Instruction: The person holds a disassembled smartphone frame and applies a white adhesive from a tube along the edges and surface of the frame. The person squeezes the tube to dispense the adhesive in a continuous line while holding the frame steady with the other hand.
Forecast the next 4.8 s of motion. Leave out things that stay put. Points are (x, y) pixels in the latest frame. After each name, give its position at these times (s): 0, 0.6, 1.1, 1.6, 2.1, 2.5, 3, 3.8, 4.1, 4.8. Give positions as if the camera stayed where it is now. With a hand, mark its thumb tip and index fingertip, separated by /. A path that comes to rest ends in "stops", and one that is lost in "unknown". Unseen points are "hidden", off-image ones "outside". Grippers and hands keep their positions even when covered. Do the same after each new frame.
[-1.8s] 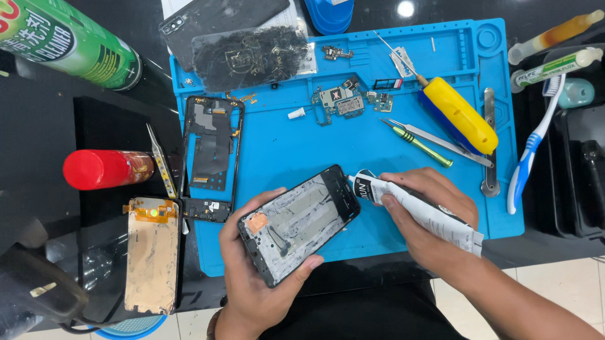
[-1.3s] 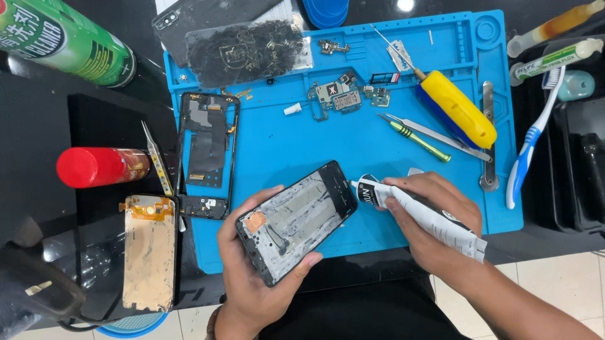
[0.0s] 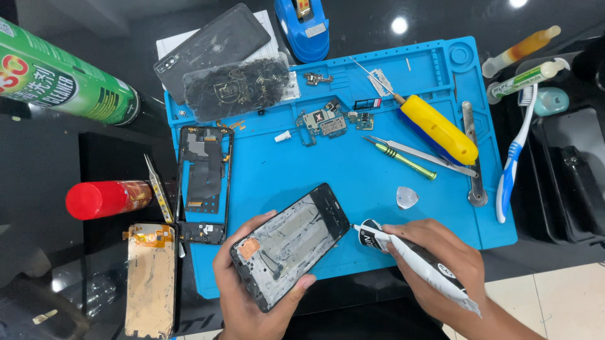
black phone frame with silver inner plate: (289, 246) (289, 232) (298, 260) (289, 251) stops
white SUXUN adhesive tube: (420, 263) (484, 239) (479, 242) (419, 225) (366, 202) (362, 204) (369, 201) (354, 221) (354, 229) (361, 251)
left hand: (306, 277)/(247, 225) (297, 298)/(236, 220) (294, 267)/(291, 228) (282, 247)/(243, 188) (283, 243)/(253, 193) stops
right hand: (387, 250)/(387, 228) (442, 237)/(450, 207) (424, 238)/(438, 209) (372, 222)/(375, 193) (328, 198)/(325, 176) (326, 200)/(323, 177) (331, 198)/(329, 172) (317, 208)/(319, 194) (319, 216)/(322, 205) (327, 240)/(329, 226)

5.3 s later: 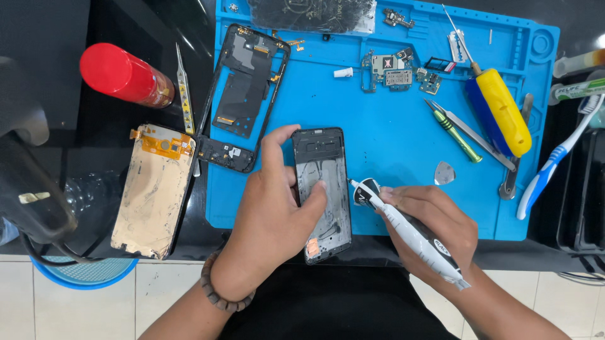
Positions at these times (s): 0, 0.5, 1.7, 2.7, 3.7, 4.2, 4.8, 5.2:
black phone frame with silver inner plate: (322, 195) (322, 195) (324, 195) (330, 130) stops
white SUXUN adhesive tube: (413, 232) (410, 253) (421, 304) (449, 217) (443, 224) (448, 224) (448, 227) (450, 229)
left hand: (324, 184)/(297, 126) (324, 185)/(298, 128) (325, 184)/(296, 127) (330, 123)/(294, 69) (329, 124)/(291, 71) (330, 128)/(293, 79) (330, 129)/(290, 83) (328, 130)/(287, 83)
right hand: (373, 215)/(385, 200) (378, 237)/(384, 221) (388, 278)/(397, 264) (403, 194)/(414, 176) (403, 198)/(411, 186) (403, 197)/(413, 182) (404, 201)/(414, 189) (403, 203)/(412, 191)

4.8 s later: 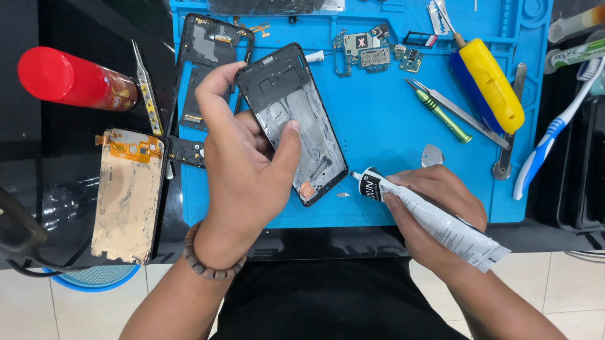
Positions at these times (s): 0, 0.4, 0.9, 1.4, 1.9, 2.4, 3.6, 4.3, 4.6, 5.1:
black phone frame with silver inner plate: (293, 124) (292, 124) (292, 122) (292, 122) (313, 136) (397, 171) (348, 166) (340, 166) stops
white SUXUN adhesive tube: (430, 217) (432, 219) (432, 218) (432, 218) (519, 189) (565, 250) (486, 125) (383, 102) (383, 95) (378, 96)
left hand: (294, 122)/(245, 75) (293, 123)/(242, 76) (295, 124)/(242, 77) (295, 124)/(242, 77) (310, 126)/(283, 46) (377, 172)/(443, 144) (309, 206)/(285, 141) (305, 199)/(276, 142) stops
right hand: (384, 192)/(392, 178) (383, 194)/(391, 181) (380, 197)/(390, 182) (378, 199)/(386, 183) (494, 178)/(510, 153) (535, 226)/(540, 213) (445, 130)/(409, 87) (350, 99)/(355, 112) (342, 93)/(346, 101) (333, 96)/(337, 100)

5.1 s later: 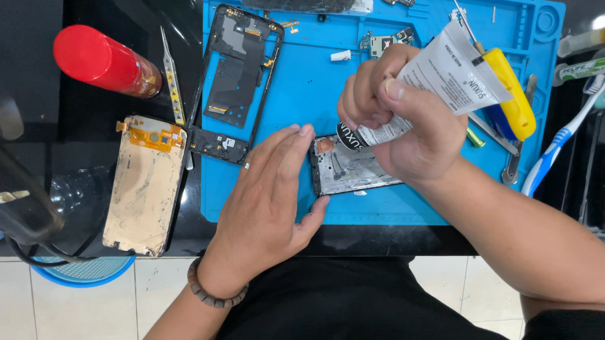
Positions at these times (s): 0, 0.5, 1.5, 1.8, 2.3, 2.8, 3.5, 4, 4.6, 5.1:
white SUXUN adhesive tube: (427, 93) (431, 92) (454, 91) (457, 90) (474, 90) (490, 85) (505, 91) (523, 89) (531, 95) (512, 101)
right hand: (385, 91)/(382, 95) (391, 93)/(392, 110) (412, 91)/(416, 110) (416, 92)/(420, 108) (437, 87)/(440, 108) (455, 83)/(458, 104) (471, 87)/(469, 106) (491, 84)/(490, 107) (497, 90)/(493, 112) (480, 95)/(473, 115)

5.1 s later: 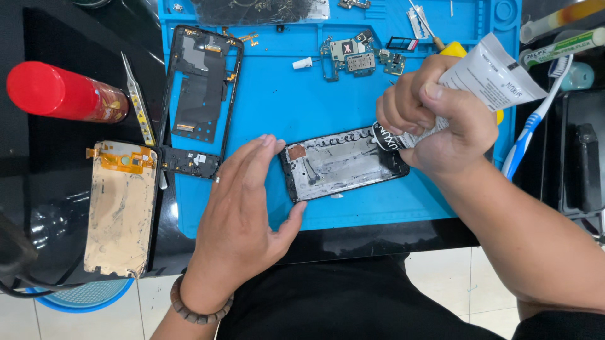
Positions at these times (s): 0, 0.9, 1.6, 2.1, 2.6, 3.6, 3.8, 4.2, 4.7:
black phone frame with silver inner plate: (345, 163) (333, 167) (321, 169) (322, 172) (326, 169) (339, 166) (341, 165) (340, 166) (331, 169)
white SUXUN adhesive tube: (458, 95) (390, 99) (342, 109) (336, 120) (361, 119) (440, 102) (451, 104) (438, 116) (391, 124)
right hand: (426, 93)/(426, 112) (358, 103)/(365, 116) (303, 115)/(316, 130) (294, 129)/(310, 142) (320, 125)/(332, 139) (405, 103)/(413, 122) (416, 105)/(421, 123) (404, 120)/(410, 136) (353, 130)/(366, 144)

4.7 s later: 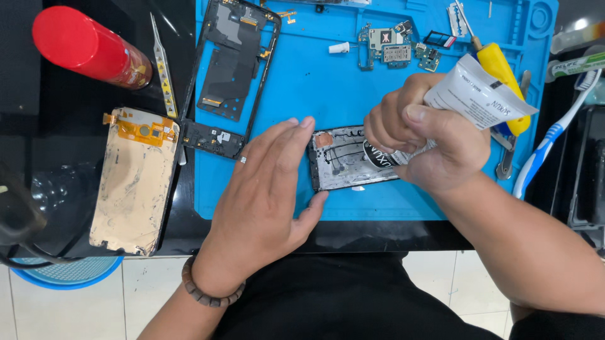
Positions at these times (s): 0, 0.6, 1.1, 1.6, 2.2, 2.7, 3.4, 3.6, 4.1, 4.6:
black phone frame with silver inner plate: (367, 157) (357, 160) (353, 164) (358, 161) (368, 157) (373, 156) (373, 156) (371, 157) (360, 161) (351, 164)
white SUXUN adhesive tube: (448, 112) (401, 118) (379, 134) (408, 133) (457, 125) (494, 121) (489, 133) (466, 134) (410, 139) (372, 138)
right hand: (407, 115)/(414, 133) (354, 124)/(365, 141) (333, 141)/(348, 157) (363, 140)/(373, 153) (415, 128)/(422, 144) (454, 123)/(462, 142) (448, 136)/(451, 154) (426, 138)/(429, 156) (367, 145)/(373, 160) (327, 147)/(343, 162)

